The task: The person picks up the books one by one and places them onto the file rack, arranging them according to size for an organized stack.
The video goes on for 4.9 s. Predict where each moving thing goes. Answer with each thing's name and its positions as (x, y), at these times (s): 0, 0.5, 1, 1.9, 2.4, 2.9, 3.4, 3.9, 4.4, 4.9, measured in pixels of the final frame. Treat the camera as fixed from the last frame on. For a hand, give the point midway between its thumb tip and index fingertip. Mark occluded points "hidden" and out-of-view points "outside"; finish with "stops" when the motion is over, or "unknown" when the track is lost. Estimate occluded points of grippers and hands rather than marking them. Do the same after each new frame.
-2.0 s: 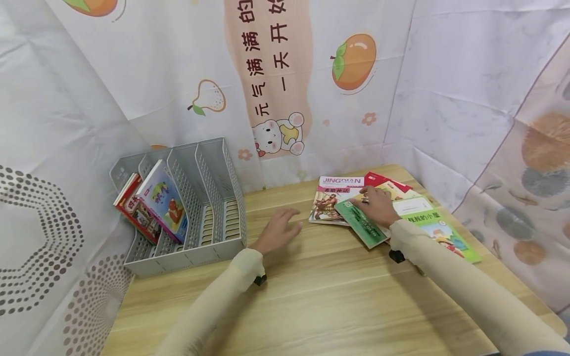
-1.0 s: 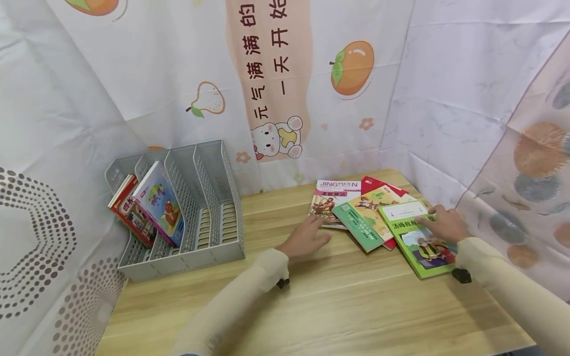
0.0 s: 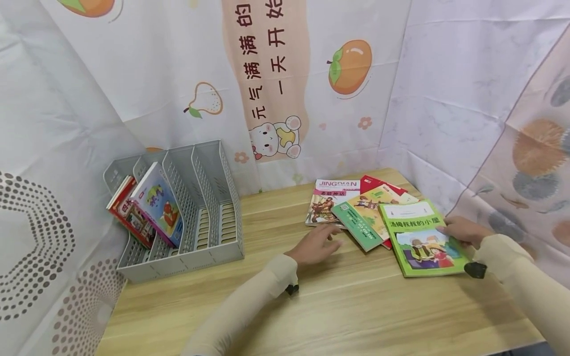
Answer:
lime green book: (422, 238) (401, 226) (379, 219) (350, 216) (338, 204) (310, 197) (280, 187) (260, 188) (240, 189) (220, 189)
left hand: (347, 238) (345, 242) (346, 243) (346, 236) (334, 230) (310, 222) (289, 214) (272, 213) (256, 212) (240, 213)
right hand: (445, 229) (424, 214) (400, 209) (365, 206) (365, 215) (349, 222) (333, 226) (319, 233) (306, 238) (291, 243)

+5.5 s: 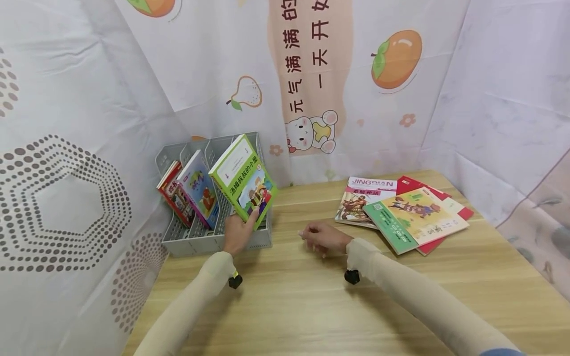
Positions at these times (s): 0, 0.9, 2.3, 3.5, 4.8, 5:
lime green book: (244, 181) (223, 183) (199, 184) (222, 190) (220, 183) (231, 193)
left hand: (260, 207) (243, 211) (217, 215) (231, 213) (239, 206) (251, 206)
right hand: (307, 238) (272, 235) (271, 235) (271, 234) (279, 228) (282, 223)

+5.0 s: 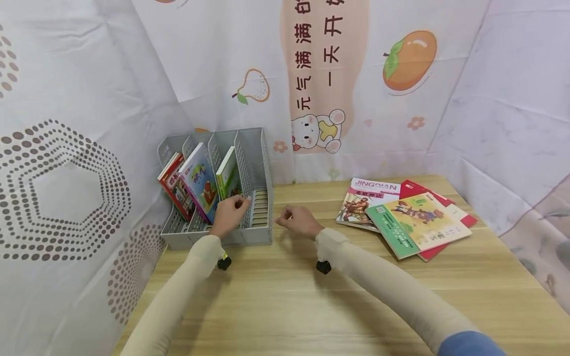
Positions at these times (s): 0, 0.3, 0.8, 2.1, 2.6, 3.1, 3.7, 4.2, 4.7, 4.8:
left hand: (253, 203) (271, 202) (299, 211) (335, 226) (349, 233) (368, 240) (372, 243) (365, 245) (358, 245) (357, 245)
right hand: (284, 222) (291, 215) (309, 212) (377, 210) (415, 212) (450, 222) (463, 238) (469, 236) (480, 233) (480, 231)

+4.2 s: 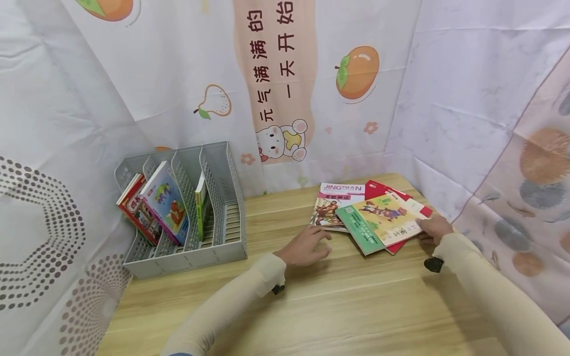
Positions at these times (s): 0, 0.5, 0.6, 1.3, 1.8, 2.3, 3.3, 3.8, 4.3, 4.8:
yellow book with a green band: (381, 222) (384, 221) (384, 220) (378, 213) (359, 220) (348, 227) (333, 230) (310, 204) (292, 196) (266, 189)
left hand: (336, 245) (330, 246) (329, 246) (327, 245) (328, 234) (325, 236) (325, 247) (307, 233) (292, 221) (271, 220)
right hand: (428, 225) (437, 221) (436, 219) (429, 207) (406, 204) (391, 203) (369, 208) (346, 225) (339, 231) (330, 233)

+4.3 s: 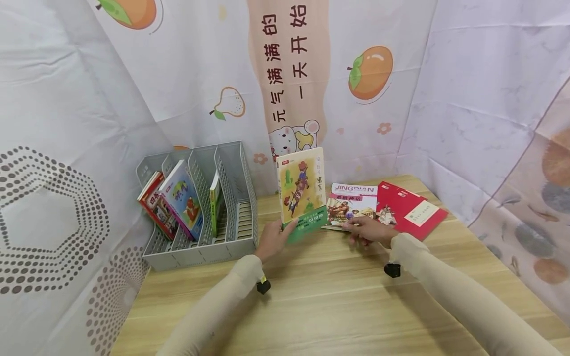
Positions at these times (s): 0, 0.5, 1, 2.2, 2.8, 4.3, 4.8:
yellow book with a green band: (302, 195) (278, 187) (254, 182) (221, 186) (211, 187) (194, 190) (207, 193)
left hand: (302, 220) (282, 218) (260, 215) (232, 220) (223, 221) (210, 221) (218, 220)
right hand: (349, 231) (340, 233) (326, 236) (286, 243) (258, 240) stops

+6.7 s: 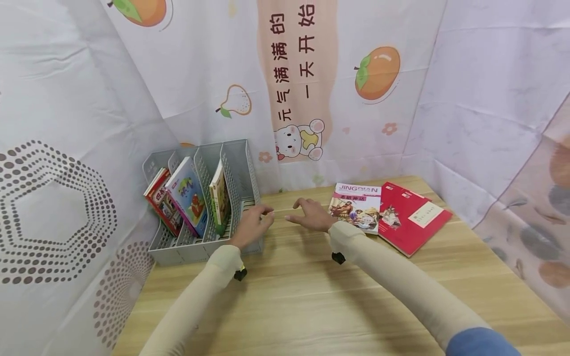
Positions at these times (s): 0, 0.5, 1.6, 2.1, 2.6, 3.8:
left hand: (278, 213) (288, 214) (315, 226) (329, 232) (342, 233) (330, 236)
right hand: (295, 213) (309, 213) (347, 211) (374, 213) (380, 231) (381, 221)

